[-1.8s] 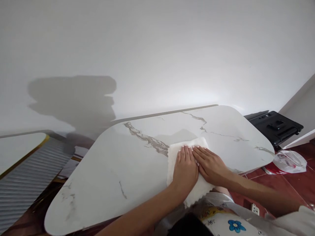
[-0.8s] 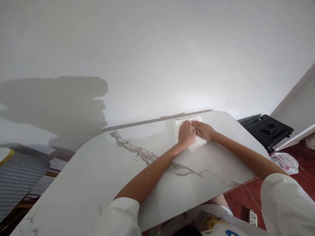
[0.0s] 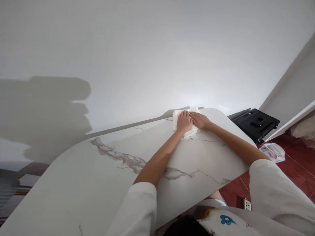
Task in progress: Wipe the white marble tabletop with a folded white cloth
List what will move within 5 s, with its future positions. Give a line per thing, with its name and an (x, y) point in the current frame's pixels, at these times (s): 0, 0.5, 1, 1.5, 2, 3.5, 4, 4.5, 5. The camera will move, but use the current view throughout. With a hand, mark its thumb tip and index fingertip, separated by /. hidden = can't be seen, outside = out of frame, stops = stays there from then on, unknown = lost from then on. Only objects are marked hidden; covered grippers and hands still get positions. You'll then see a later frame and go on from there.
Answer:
folded white cloth: (187, 123) (193, 144) (212, 183) (208, 152) (195, 125) (216, 167) (221, 145) (202, 120) (211, 113)
left hand: (190, 118)/(188, 112) (194, 141)/(192, 131) (211, 182)/(206, 155) (210, 149)/(206, 134) (199, 120)/(196, 114) (220, 166)/(212, 146) (226, 139)/(220, 129) (205, 115)/(203, 110) (214, 110)/(211, 105)
right hand: (192, 120)/(188, 114) (198, 143)/(192, 133) (220, 174)/(205, 160) (213, 146)/(204, 136) (200, 121)/(195, 116) (222, 160)/(212, 148) (226, 139)/(218, 130) (208, 116)/(201, 111) (216, 111)/(210, 106)

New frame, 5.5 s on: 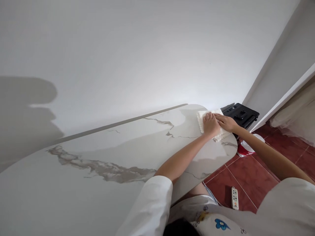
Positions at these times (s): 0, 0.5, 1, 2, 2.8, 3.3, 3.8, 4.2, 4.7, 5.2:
folded white cloth: (213, 125) (225, 152) (170, 183) outside (49, 156) (49, 171) outside outside (5, 189) (76, 146)
left hand: (216, 121)/(213, 113) (228, 147)/(224, 135) (172, 177)/(170, 157) outside (48, 147)/(59, 138) (48, 162)/(60, 149) outside/(4, 227) outside (4, 177)/(23, 160) (70, 138)/(80, 131)
right hand: (218, 121)/(211, 116) (229, 147)/(220, 139) (174, 176)/(167, 158) outside (47, 155)/(53, 140) (45, 172)/(55, 151) outside outside outside/(11, 165) (69, 145)/(75, 131)

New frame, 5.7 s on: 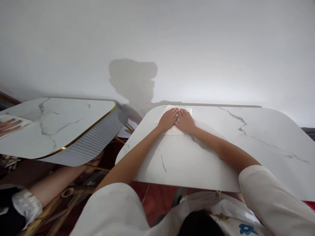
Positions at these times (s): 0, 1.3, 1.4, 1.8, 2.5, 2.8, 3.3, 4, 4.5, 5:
folded white cloth: (176, 121) (191, 137) (190, 130) (191, 114) (205, 118) (201, 137) (219, 183) (220, 126) (218, 112) (227, 118)
left hand: (177, 115)/(181, 110) (194, 131)/(194, 122) (194, 124)/(194, 116) (194, 109)/(194, 104) (207, 114)/(207, 108) (205, 131)/(205, 122) (222, 173)/(220, 155) (219, 118)/(220, 113) (219, 106)/(221, 106) (229, 113)/(229, 107)
right hand: (176, 120)/(179, 110) (195, 137)/(193, 124) (194, 129)/(193, 118) (194, 113)/(193, 105) (207, 118)/(207, 109) (207, 136)/(205, 124) (228, 183)/(221, 159) (222, 122)/(221, 114) (221, 108)/(220, 103) (231, 115)/(230, 108)

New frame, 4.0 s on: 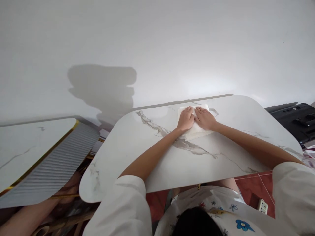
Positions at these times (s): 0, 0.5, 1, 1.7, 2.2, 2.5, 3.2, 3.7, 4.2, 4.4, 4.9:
folded white cloth: (195, 121) (193, 107) (202, 112) (217, 156) (239, 149) (227, 125) (219, 103) (226, 108) (240, 139) (252, 155) (262, 135)
left hand: (192, 114)/(194, 108) (192, 101)/(194, 100) (202, 107)/(202, 100) (214, 148)/(213, 132) (237, 141)/(234, 126) (225, 117)/(228, 113) (219, 97)/(220, 96) (229, 102)/(228, 99) (241, 133)/(238, 120) (253, 149)/(246, 131) (260, 128)/(257, 117)
right hand: (195, 116)/(194, 109) (194, 103)/(194, 97) (204, 108)/(203, 101) (220, 151)/(214, 136) (242, 143)/(234, 129) (229, 120)/(225, 111) (221, 98)/(218, 94) (230, 105)/(227, 99) (244, 135)/(239, 122) (257, 151)/(250, 135) (264, 130)/(256, 118)

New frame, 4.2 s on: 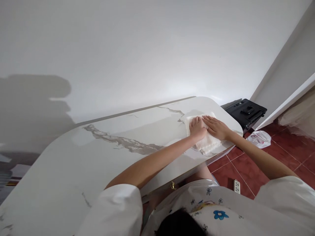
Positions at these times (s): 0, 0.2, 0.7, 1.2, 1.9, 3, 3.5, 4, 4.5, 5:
folded white cloth: (204, 132) (213, 143) (219, 126) (195, 108) (211, 106) (208, 149) (127, 179) (67, 200) (26, 208) (61, 148)
left hand: (203, 127)/(201, 117) (213, 138)/(207, 125) (217, 120)/(214, 112) (194, 102)/(193, 98) (212, 101)/(210, 96) (209, 145)/(209, 132) (124, 170)/(130, 152) (55, 188)/(68, 171) (25, 192)/(44, 172) (62, 139)/(71, 130)
right hand: (206, 128)/(200, 118) (216, 138)/(208, 127) (219, 121)/(213, 113) (196, 103)/(192, 99) (212, 102)/(209, 97) (212, 146)/(207, 134) (179, 193)/(143, 198) unknown

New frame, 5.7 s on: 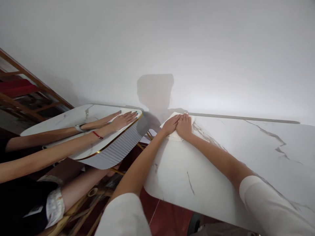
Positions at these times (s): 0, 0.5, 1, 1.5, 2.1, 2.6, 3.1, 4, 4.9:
folded white cloth: (178, 127) (158, 165) (182, 174) (185, 143) (195, 120) (202, 129) (191, 170) (210, 142) (220, 125)
left hand: (180, 121)/(183, 116) (162, 156)/(166, 143) (180, 159)/(181, 148) (184, 133)/(187, 128) (195, 114)/(196, 113) (201, 123)/(203, 119) (189, 154)/(191, 144) (209, 133)/(210, 129) (220, 119)/(221, 116)
right hand: (180, 122)/(182, 115) (160, 157)/(163, 143) (186, 164)/(183, 151) (186, 140)/(187, 131) (196, 119)/(196, 113) (202, 130)/(203, 122) (191, 167)/(193, 150) (212, 140)/(209, 130) (222, 124)/(221, 118)

